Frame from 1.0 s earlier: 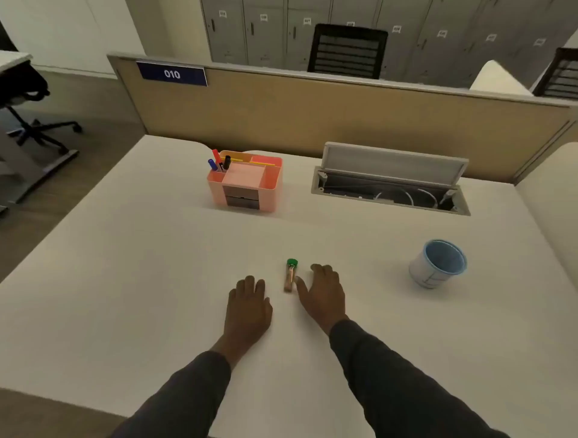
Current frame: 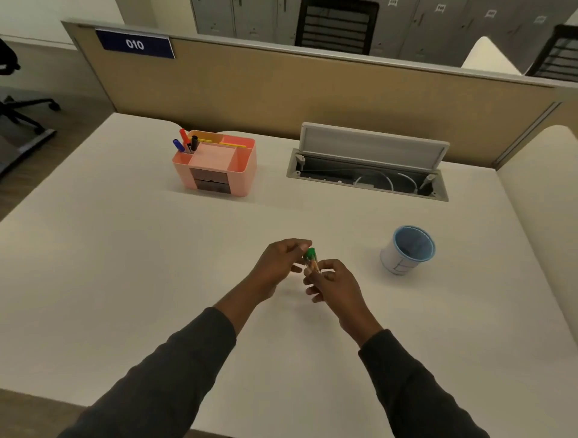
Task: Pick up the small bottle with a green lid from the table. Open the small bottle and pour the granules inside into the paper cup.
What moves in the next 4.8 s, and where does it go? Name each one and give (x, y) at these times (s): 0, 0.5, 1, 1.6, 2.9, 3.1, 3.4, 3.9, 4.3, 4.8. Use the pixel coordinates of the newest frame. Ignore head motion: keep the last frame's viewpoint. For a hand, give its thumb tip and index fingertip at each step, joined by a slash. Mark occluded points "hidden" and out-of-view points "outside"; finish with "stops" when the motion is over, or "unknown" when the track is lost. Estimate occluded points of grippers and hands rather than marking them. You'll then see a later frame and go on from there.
small clear bottle: (313, 266) (376, 251) (409, 241) (428, 239) (440, 239) (438, 239) (439, 236) (434, 232) (435, 230) (430, 232)
green bottle lid: (311, 253) (373, 241) (408, 229) (425, 223) (397, 232) (397, 233) (395, 235) (394, 235) (397, 234) (405, 229)
left hand: (304, 246)/(312, 243) (367, 236)/(379, 231) (402, 225)/(412, 219) (423, 213)/(423, 214) (390, 229)/(396, 225) (390, 230)/(396, 226) (390, 232)/(394, 227) (389, 232)/(395, 227) (392, 231)/(397, 226) (400, 227)/(404, 219)
right hand: (308, 265)/(314, 267) (375, 250)/(359, 258) (409, 240)/(391, 251) (432, 236)/(415, 247) (443, 239)/(450, 228) (441, 238)/(455, 228) (442, 236)/(452, 226) (433, 238)/(440, 220) (435, 234)/(442, 215) (444, 236)/(448, 228)

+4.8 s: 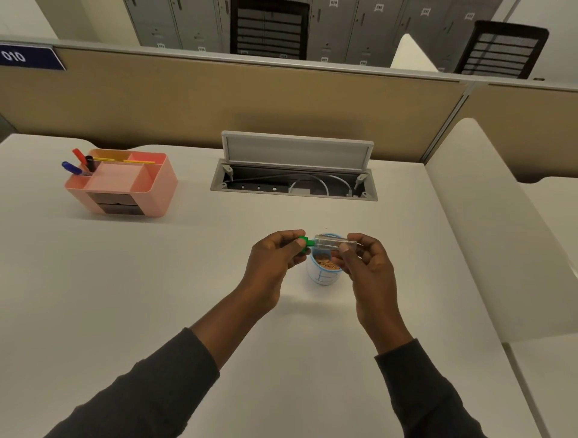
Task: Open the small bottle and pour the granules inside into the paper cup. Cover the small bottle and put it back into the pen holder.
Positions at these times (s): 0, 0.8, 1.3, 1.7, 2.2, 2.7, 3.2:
small clear bottle: (332, 243) (249, 260) (170, 270) (153, 263) (138, 260) (114, 219) (106, 178)
green bottle lid: (307, 242) (238, 243) (174, 248) (125, 247) (135, 234) (121, 206) (117, 173)
left hand: (301, 241)/(304, 231) (229, 244)/(239, 228) (165, 237)/(171, 228) (105, 240)/(128, 223) (116, 245)/(140, 237) (112, 219)/(114, 215) (102, 180)/(102, 172)
right hand: (346, 246)/(351, 236) (261, 267)/(262, 256) (176, 272)/(175, 272) (159, 257)/(149, 266) (148, 254)/(142, 252) (129, 283)/(151, 264) (131, 319)/(158, 279)

